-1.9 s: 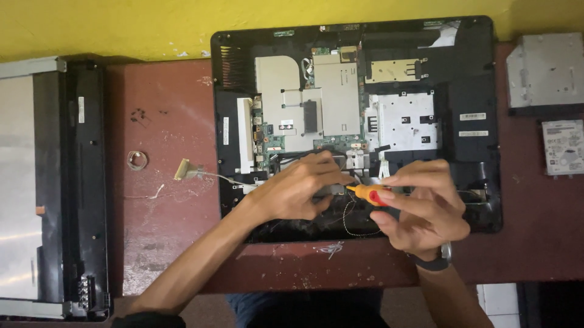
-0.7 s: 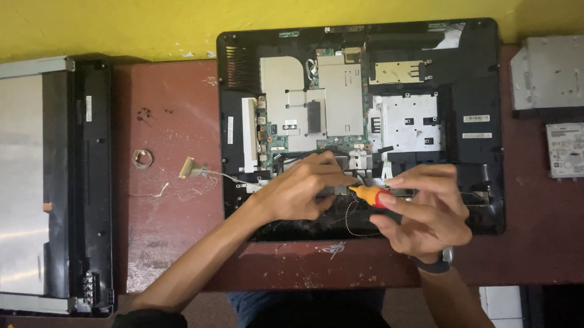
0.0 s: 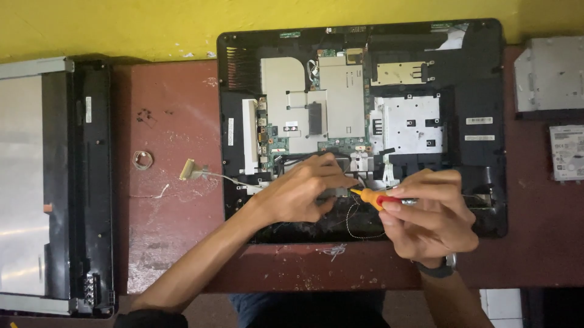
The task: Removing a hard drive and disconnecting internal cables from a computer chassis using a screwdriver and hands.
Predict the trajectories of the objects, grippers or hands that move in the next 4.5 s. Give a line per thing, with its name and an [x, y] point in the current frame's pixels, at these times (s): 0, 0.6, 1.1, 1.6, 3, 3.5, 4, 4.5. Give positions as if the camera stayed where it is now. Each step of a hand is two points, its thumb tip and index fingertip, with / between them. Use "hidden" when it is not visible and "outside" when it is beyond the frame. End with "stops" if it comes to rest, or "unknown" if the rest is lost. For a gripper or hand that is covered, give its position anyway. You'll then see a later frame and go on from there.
right hand: [382, 208]/[388, 210] [377, 211]/[389, 208] [378, 212]/[388, 211] [378, 214]/[389, 212] [382, 219]/[390, 212] [382, 224]/[387, 213] [382, 226]/[386, 213] [389, 215]/[391, 211]

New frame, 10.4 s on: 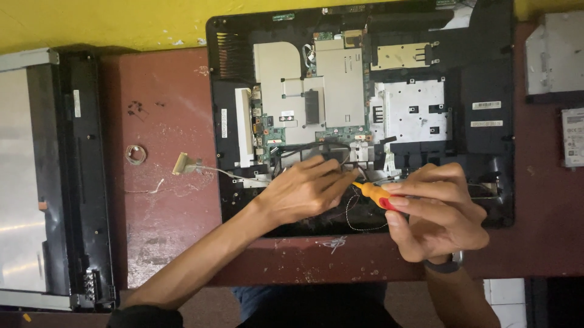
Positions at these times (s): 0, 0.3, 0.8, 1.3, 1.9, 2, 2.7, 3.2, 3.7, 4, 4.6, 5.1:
left hand: [341, 184]/[357, 169] [337, 169]/[366, 164] [339, 188]/[362, 154] [339, 186]/[360, 150] [339, 187]/[360, 153] [339, 186]/[362, 153] [337, 184]/[363, 154] [336, 184]/[362, 155] [337, 185]/[363, 155] stops
right hand: [390, 207]/[396, 201] [392, 206]/[397, 200] [386, 209]/[395, 202] [387, 213]/[395, 204] [389, 213]/[391, 208] [389, 211]/[392, 207] [386, 207]/[393, 205] [383, 211]/[391, 206] [384, 218]/[392, 206] [396, 209]/[393, 204] [385, 195]/[396, 197] [374, 209]/[391, 198]

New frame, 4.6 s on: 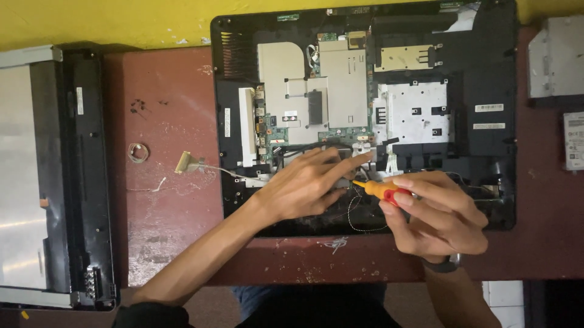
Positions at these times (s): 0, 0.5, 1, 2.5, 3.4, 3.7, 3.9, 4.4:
right hand: [388, 196]/[400, 197] [378, 209]/[395, 198] [388, 207]/[395, 199] [396, 198]/[399, 195] [392, 197]/[404, 188] [389, 212]/[397, 199] [387, 203]/[398, 199] [384, 210]/[394, 202]

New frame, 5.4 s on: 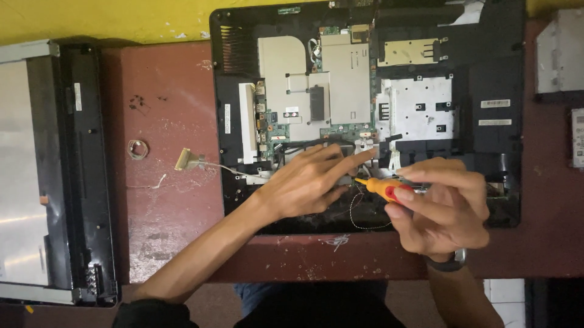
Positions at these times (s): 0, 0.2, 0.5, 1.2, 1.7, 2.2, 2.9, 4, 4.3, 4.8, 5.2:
orange screwdriver with red cap: [381, 188] [384, 189] [387, 195] [385, 190] [385, 189] [382, 187] [383, 189] [386, 187] [388, 188] [404, 195] [413, 189]
left hand: [344, 184]/[369, 151] [343, 185]/[369, 153] [342, 183]/[370, 154] [344, 184]/[370, 153] [343, 184]/[369, 154] [343, 183]/[370, 154] [344, 185]/[369, 153] [346, 188]/[369, 153] [346, 186]/[369, 152] [353, 180]/[371, 155] [311, 168]/[322, 149]
right hand: [392, 200]/[399, 194] [398, 197]/[403, 194] [393, 209]/[402, 204] [394, 204]/[402, 198] [407, 201]/[405, 195] [400, 196]/[403, 192] [397, 205]/[402, 194] [391, 193]/[402, 188] [396, 194]/[409, 188] [413, 199]/[434, 192] [428, 199]/[464, 191]

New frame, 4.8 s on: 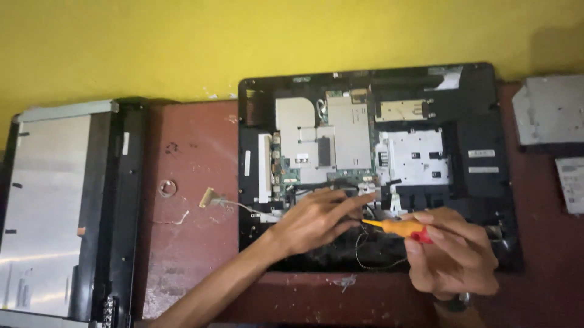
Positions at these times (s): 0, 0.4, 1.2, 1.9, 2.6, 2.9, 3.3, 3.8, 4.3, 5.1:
orange screwdriver with red cap: [401, 229] [408, 223] [319, 227] [305, 233] [303, 233] stops
gray display cable with gold connector: [254, 211] [254, 211] [254, 211] [244, 202] [243, 202] [242, 203] [243, 204] [247, 203] [248, 204] [242, 202]
left hand: [357, 217]/[372, 193] [318, 203]/[327, 186] [284, 243]/[278, 240] [288, 225]/[287, 225] [294, 209]/[296, 205] [296, 211]/[296, 206] [297, 212]/[298, 207] [301, 228]/[292, 230] [299, 226]/[290, 233] [295, 210]/[300, 204]
right hand: [410, 233]/[427, 226] [422, 232]/[451, 224] [328, 231]/[335, 218] [307, 236]/[311, 229] [305, 248]/[311, 236] stops

